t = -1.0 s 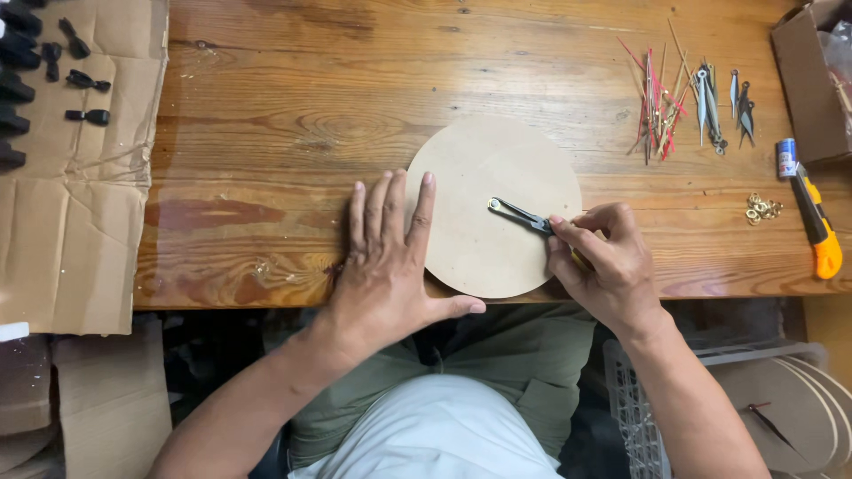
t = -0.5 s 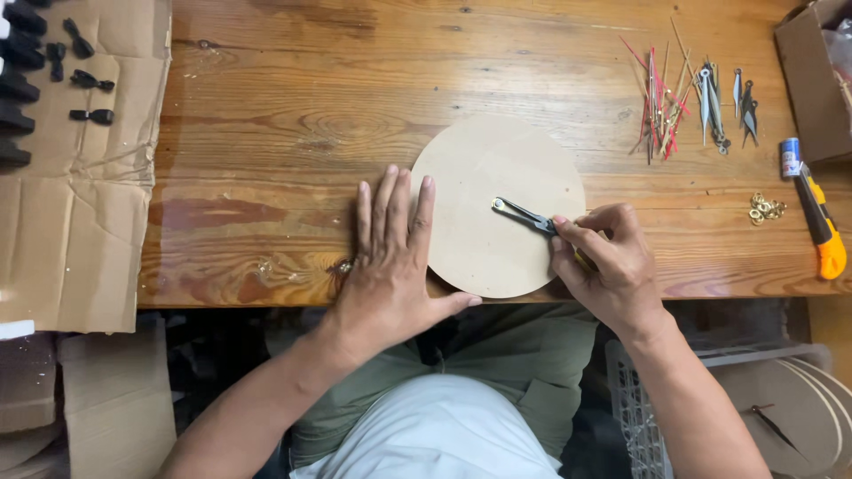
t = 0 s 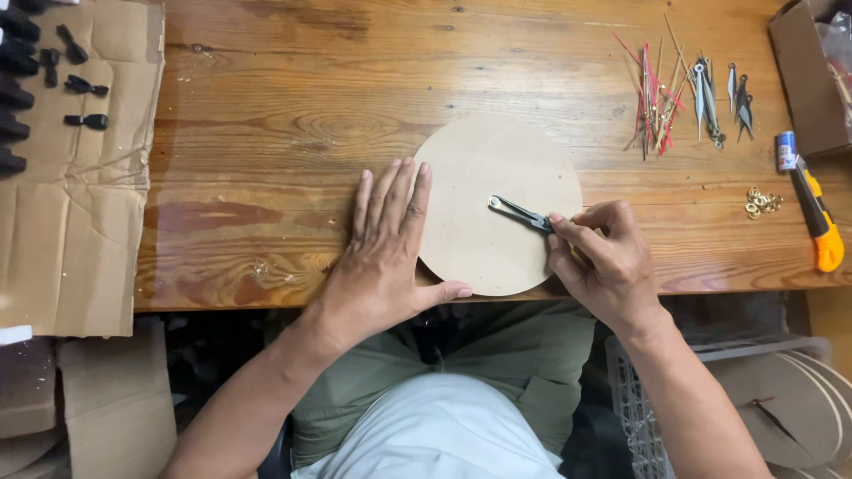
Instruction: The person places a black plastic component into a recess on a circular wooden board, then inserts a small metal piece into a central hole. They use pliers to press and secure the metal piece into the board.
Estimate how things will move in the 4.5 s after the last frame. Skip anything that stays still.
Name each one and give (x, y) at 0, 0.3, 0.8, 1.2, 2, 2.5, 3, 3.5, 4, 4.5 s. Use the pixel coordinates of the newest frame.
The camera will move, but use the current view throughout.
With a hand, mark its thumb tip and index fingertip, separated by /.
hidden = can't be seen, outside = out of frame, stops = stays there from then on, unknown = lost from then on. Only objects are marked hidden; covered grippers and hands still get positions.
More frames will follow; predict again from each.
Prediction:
left hand: (474, 295)/(428, 171) (498, 298)/(427, 184) (497, 296)/(429, 184) (475, 297)/(433, 170) (463, 290)/(439, 162) (486, 227)/(489, 190) (496, 208)/(494, 204) (496, 208)/(496, 203) (479, 267)/(482, 155) (456, 292)/(449, 149)
right hand: (556, 235)/(554, 217) (556, 235)/(557, 217) (558, 235)/(557, 217) (558, 236)/(558, 213) (567, 231)/(584, 228) (565, 231)/(581, 227) (562, 229)/(582, 223) (561, 229)/(560, 199) stops

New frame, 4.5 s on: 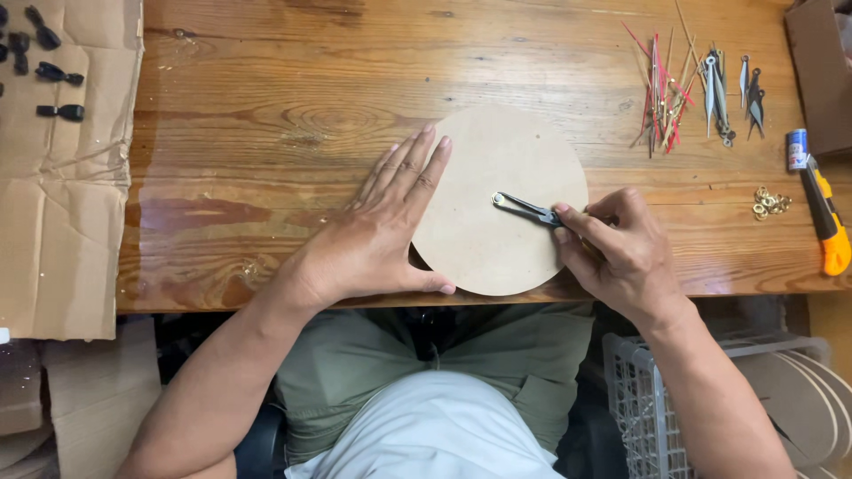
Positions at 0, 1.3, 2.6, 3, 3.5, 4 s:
needle-nose pliers: (550, 217) (555, 217) (556, 218) (558, 214) (745, 189) (754, 204)
left hand: (454, 293)/(448, 144) (506, 300)/(421, 184) (494, 297)/(437, 167) (492, 303)/(435, 167) (504, 203)/(495, 200) (502, 198)/(489, 197)
right hand: (563, 229)/(562, 204) (567, 232)/(567, 207) (567, 233)/(567, 209) (572, 232)/(603, 236) (753, 206)/(764, 239) (761, 219)/(774, 248)

